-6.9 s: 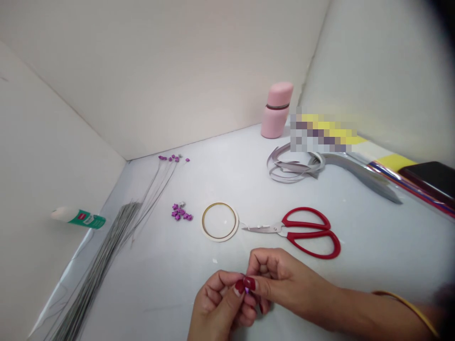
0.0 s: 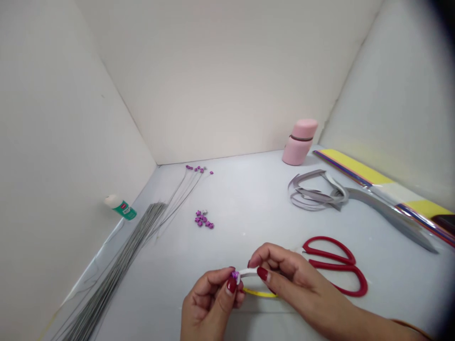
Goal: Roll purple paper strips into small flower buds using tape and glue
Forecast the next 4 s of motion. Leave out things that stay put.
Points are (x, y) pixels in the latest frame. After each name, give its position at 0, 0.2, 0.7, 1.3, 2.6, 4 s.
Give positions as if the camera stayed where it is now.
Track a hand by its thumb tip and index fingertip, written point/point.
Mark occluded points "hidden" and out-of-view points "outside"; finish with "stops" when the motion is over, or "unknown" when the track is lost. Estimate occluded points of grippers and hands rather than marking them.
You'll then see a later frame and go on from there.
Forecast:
thin white tape roll with yellow core: (259, 282) (260, 286) (267, 295) (275, 277) (270, 273) (261, 269)
left hand: (241, 279)/(236, 274) (240, 279)/(235, 274) (240, 277)/(235, 272) (243, 281)/(240, 276) (246, 280)/(243, 278) (247, 282)/(244, 279)
right hand: (257, 270)/(254, 274) (257, 269)/(254, 278) (262, 288)/(256, 288) (268, 280)/(262, 286) (259, 297)/(255, 292) (258, 284)/(251, 289)

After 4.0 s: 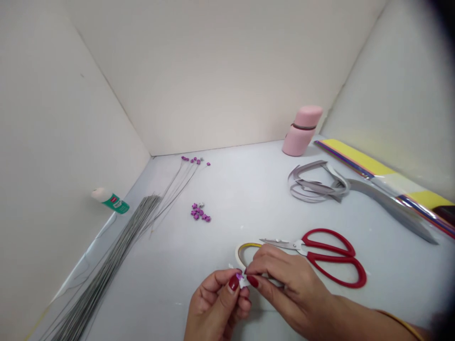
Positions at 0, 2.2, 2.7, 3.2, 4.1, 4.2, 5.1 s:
small purple paper flower bud: (240, 278) (227, 274) (227, 277) (228, 278) (269, 276) (263, 275) (260, 275)
thin white tape roll with yellow core: (260, 264) (239, 261) (240, 261) (236, 267) stops
red-handled scissors: (310, 249) hidden hidden (292, 316) (298, 237) stops
left hand: (245, 280)/(242, 276) (231, 281)/(222, 278) (235, 286)/(224, 282) (234, 282)/(224, 278) (274, 282)/(266, 282) (268, 274)/(261, 280) (268, 280)/(263, 266)

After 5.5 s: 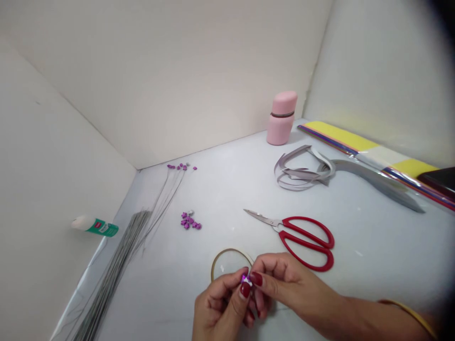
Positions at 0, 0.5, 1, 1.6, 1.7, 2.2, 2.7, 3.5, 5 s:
small purple paper flower bud: (245, 279) (247, 279) (245, 286) (246, 283) (245, 282) (244, 279) (246, 283) (247, 289) (248, 285)
left hand: (253, 287)/(250, 273) (247, 280)/(250, 274) (244, 280)/(249, 297) (246, 279)/(245, 283) (244, 281)/(242, 281) (245, 292)/(245, 284) (245, 294)/(249, 290) (248, 294)/(248, 292) (252, 292)/(253, 288)
right hand: (251, 281)/(256, 293) (250, 274)/(257, 292) (255, 290)/(248, 287) (248, 280)/(243, 284) (247, 279)/(244, 282) (250, 285)/(245, 281) (258, 287)/(247, 293) (258, 289)/(240, 287) (257, 286)/(243, 285)

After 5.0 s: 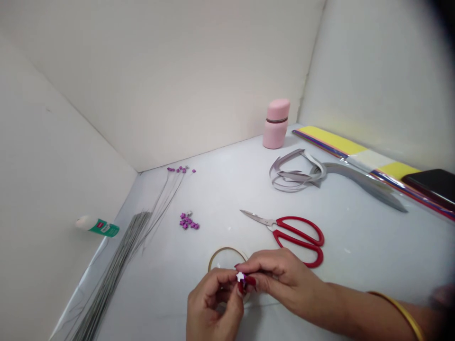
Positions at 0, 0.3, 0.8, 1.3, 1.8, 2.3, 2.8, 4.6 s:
left hand: (245, 285)/(246, 281) (243, 286)/(243, 274) (239, 287)/(244, 287) (241, 288)/(244, 287) (241, 287)/(246, 288) (244, 279)/(240, 284) (240, 273)/(239, 267) (241, 279)/(241, 276)
right hand: (249, 278)/(237, 278) (251, 274)/(242, 277) (252, 280)/(241, 284) (248, 277)/(238, 279) (249, 279)/(243, 282) (246, 279)/(239, 282) (242, 274)/(242, 279) (243, 271)/(245, 280)

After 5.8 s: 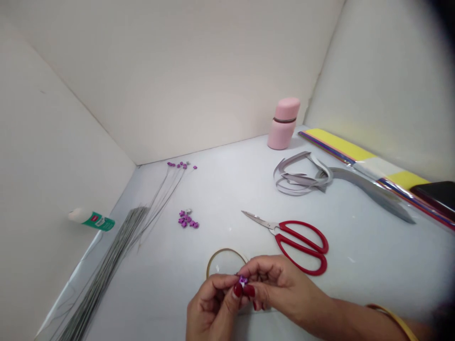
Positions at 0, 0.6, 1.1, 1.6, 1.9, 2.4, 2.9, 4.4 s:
small purple paper flower bud: (243, 281) (244, 281) (244, 284) (244, 282) (243, 282) (243, 281) (242, 272) (242, 281)
right hand: (243, 290)/(238, 286) (246, 288)/(243, 294) (247, 291)/(241, 297) (246, 288)/(241, 295) (246, 287)/(242, 292) (245, 286)/(242, 289) (244, 278)/(243, 279) (241, 288)/(239, 297)

